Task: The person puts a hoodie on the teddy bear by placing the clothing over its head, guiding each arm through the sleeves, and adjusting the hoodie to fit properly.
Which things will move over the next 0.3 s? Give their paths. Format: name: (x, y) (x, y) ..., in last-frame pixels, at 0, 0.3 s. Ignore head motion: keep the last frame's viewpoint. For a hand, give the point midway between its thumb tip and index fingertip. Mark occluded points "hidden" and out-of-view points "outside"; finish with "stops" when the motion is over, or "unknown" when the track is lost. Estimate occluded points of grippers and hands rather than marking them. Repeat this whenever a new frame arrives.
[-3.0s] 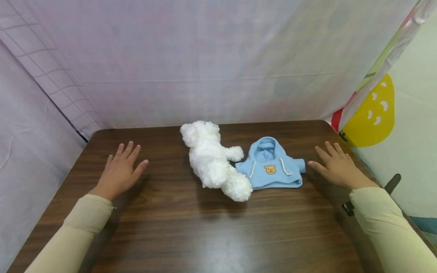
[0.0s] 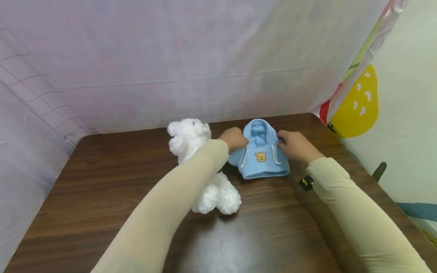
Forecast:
left hand: (248, 143) (242, 136)
right hand: (281, 141) (280, 132)

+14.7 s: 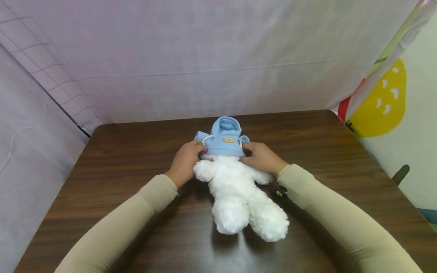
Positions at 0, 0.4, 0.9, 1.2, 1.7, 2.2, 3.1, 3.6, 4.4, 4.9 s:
small light blue hoodie: (225, 141) (224, 141) (221, 145) (221, 145) (218, 146) (219, 150) (221, 155) (220, 157) (221, 156) (223, 151)
left hand: (215, 154) (216, 156) (213, 161) (212, 160) (223, 159) (226, 169) (225, 171) (222, 170) (220, 169) (226, 171)
right hand: (245, 155) (244, 153) (244, 155) (244, 158) (236, 156) (235, 165) (236, 167) (237, 165) (247, 164) (248, 167)

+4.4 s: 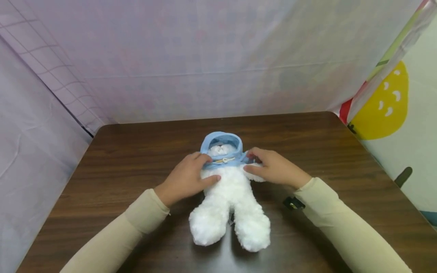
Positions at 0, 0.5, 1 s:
white plush teddy bear: (229, 185) (230, 184) (244, 180)
small light blue hoodie: (223, 157) (226, 152) (224, 134)
left hand: (223, 170) (228, 171) (233, 164)
right hand: (249, 165) (250, 168) (250, 152)

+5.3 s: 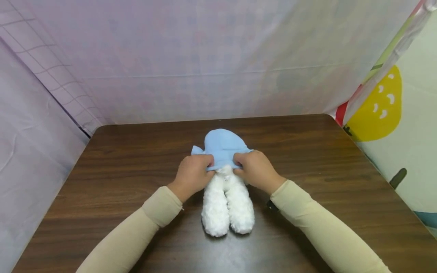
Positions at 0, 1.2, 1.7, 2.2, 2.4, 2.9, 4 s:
left hand: (216, 169) (226, 160) (225, 163) (225, 164) (224, 165) (221, 169) (225, 154)
right hand: (245, 167) (235, 160) (237, 158) (238, 162) (240, 165) (241, 167) (234, 155)

